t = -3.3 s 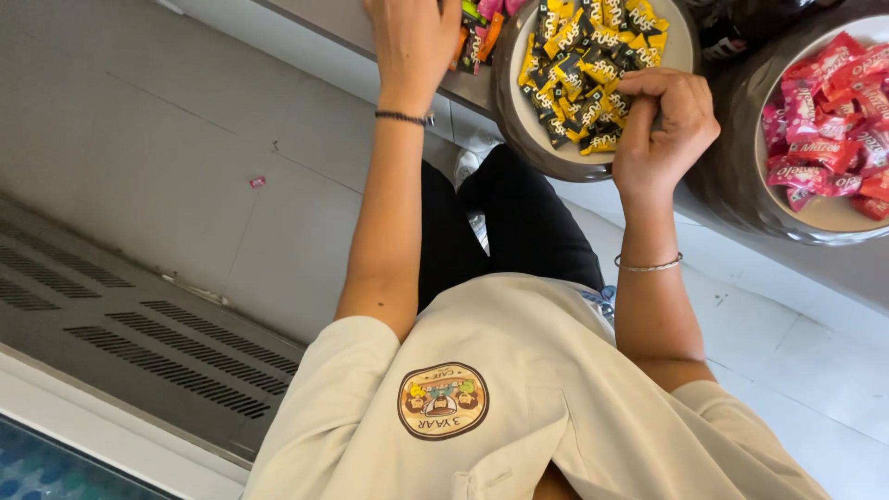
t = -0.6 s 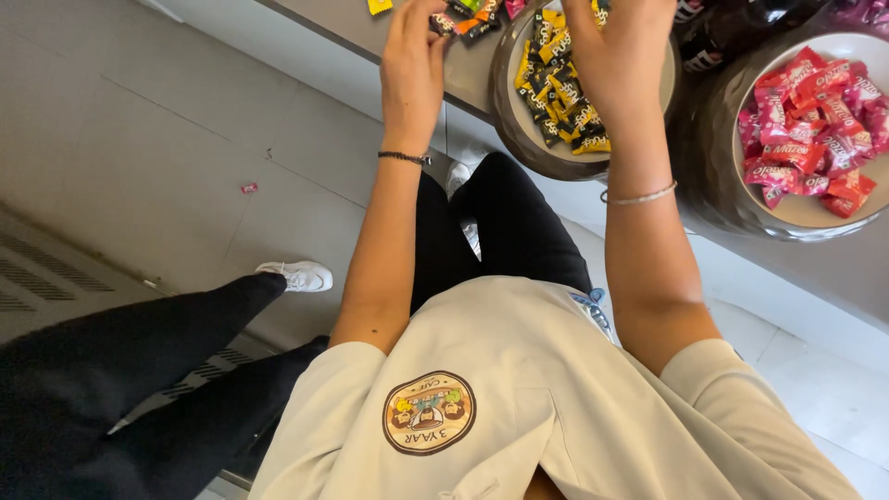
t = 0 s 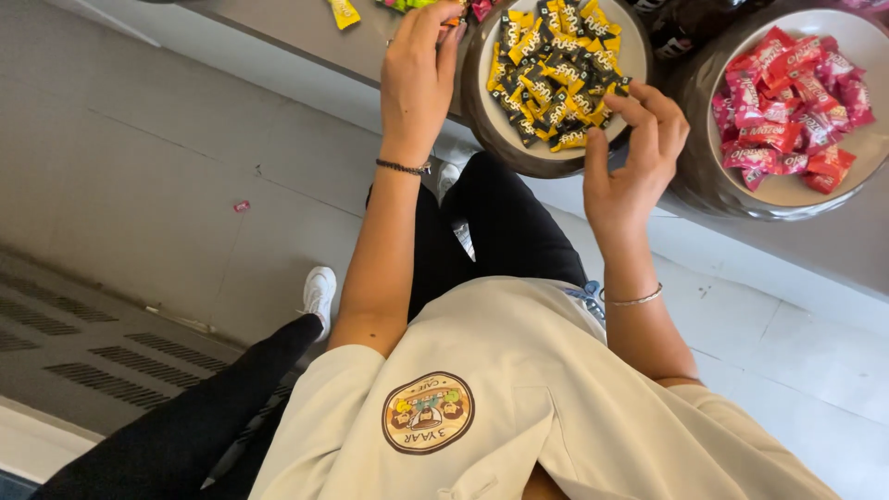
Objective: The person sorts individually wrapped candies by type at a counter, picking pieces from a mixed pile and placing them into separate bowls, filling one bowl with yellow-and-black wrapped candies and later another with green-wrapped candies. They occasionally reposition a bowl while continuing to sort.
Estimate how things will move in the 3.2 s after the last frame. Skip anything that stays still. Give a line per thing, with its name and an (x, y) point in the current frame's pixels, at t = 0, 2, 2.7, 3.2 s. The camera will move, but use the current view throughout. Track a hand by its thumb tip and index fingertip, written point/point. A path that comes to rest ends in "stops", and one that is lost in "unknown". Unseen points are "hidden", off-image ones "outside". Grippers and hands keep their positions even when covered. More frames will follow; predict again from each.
bowl of yellow-and-black candies: (556, 78) outside (886, 204) outside
left hand: (455, 31)/(453, 8) (736, 191)/(709, 77) (723, 190)/(700, 88) (719, 195)/(703, 94)
right hand: (600, 129)/(608, 109) outside outside outside

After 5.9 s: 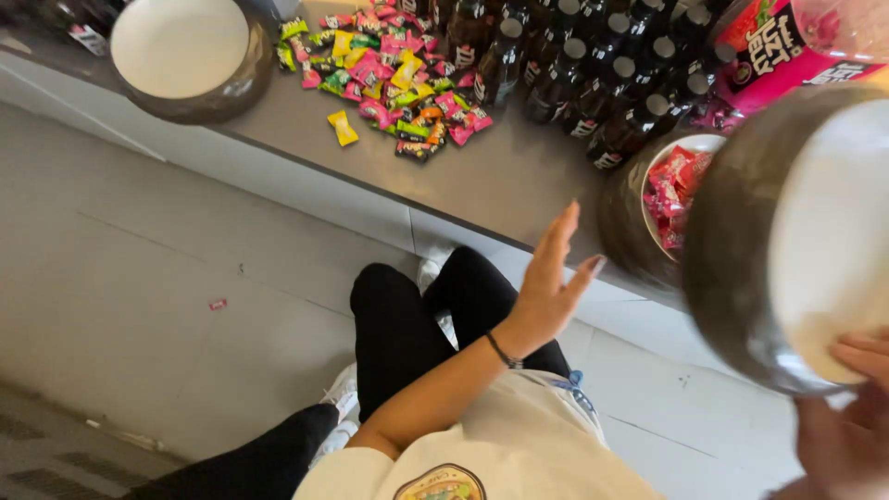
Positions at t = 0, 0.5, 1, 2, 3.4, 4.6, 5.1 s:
dark bowl with white interior: hidden (504, 224) (514, 216) (534, 201) (523, 195) stops
green-and-black wrapped candy: hidden hidden hidden hidden (371, 112) (528, 228) (521, 227)
left hand: (597, 264)/(569, 207) (434, 257)/(421, 224) (494, 249)/(434, 222) (527, 263)/(462, 229) (371, 123)/(374, 116) (406, 139)/(416, 118) (411, 146)/(400, 126)

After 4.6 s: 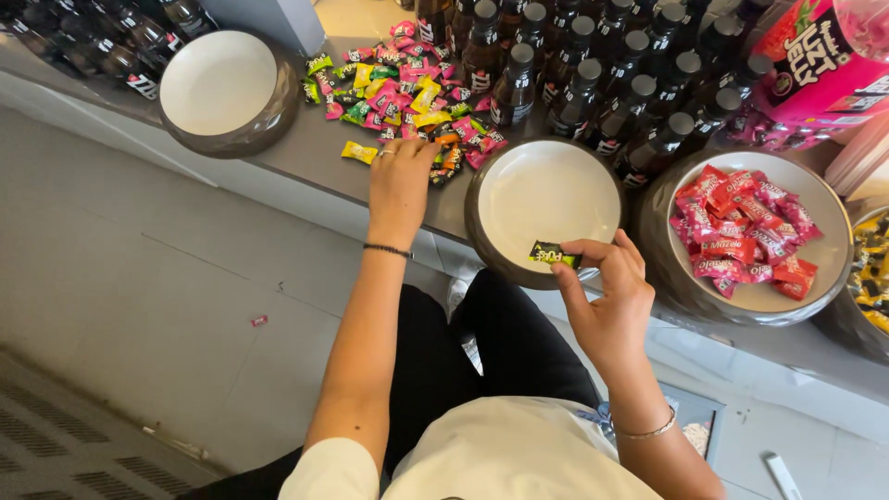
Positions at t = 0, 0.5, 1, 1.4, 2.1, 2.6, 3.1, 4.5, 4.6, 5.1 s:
green-and-black wrapped candy: (554, 254) (546, 253) (521, 228) stops
green-and-black wrapped candy: hidden (411, 164) (507, 264) (553, 252) (556, 209) (547, 220) stops
green-and-black wrapped candy: hidden hidden hidden hidden hidden hidden hidden (563, 204) (553, 205) (544, 191)
left hand: (424, 163)/(434, 141) (427, 174)/(416, 154) (507, 275)/(483, 226) (505, 267)/(491, 228) (493, 239)/(488, 214) (449, 116)/(453, 103) (458, 139)/(444, 93) (501, 202)/(504, 175) (505, 204)/(506, 187) (483, 216)/(503, 186)
right hand: (558, 263)/(574, 253) (546, 268)/(561, 252) (550, 278)/(558, 253) (555, 262)/(566, 241) (564, 225)/(569, 221) (559, 240)/(568, 238) (564, 246)/(570, 243) (573, 215)/(581, 202) (570, 219)/(573, 210) (566, 218)/(562, 200)

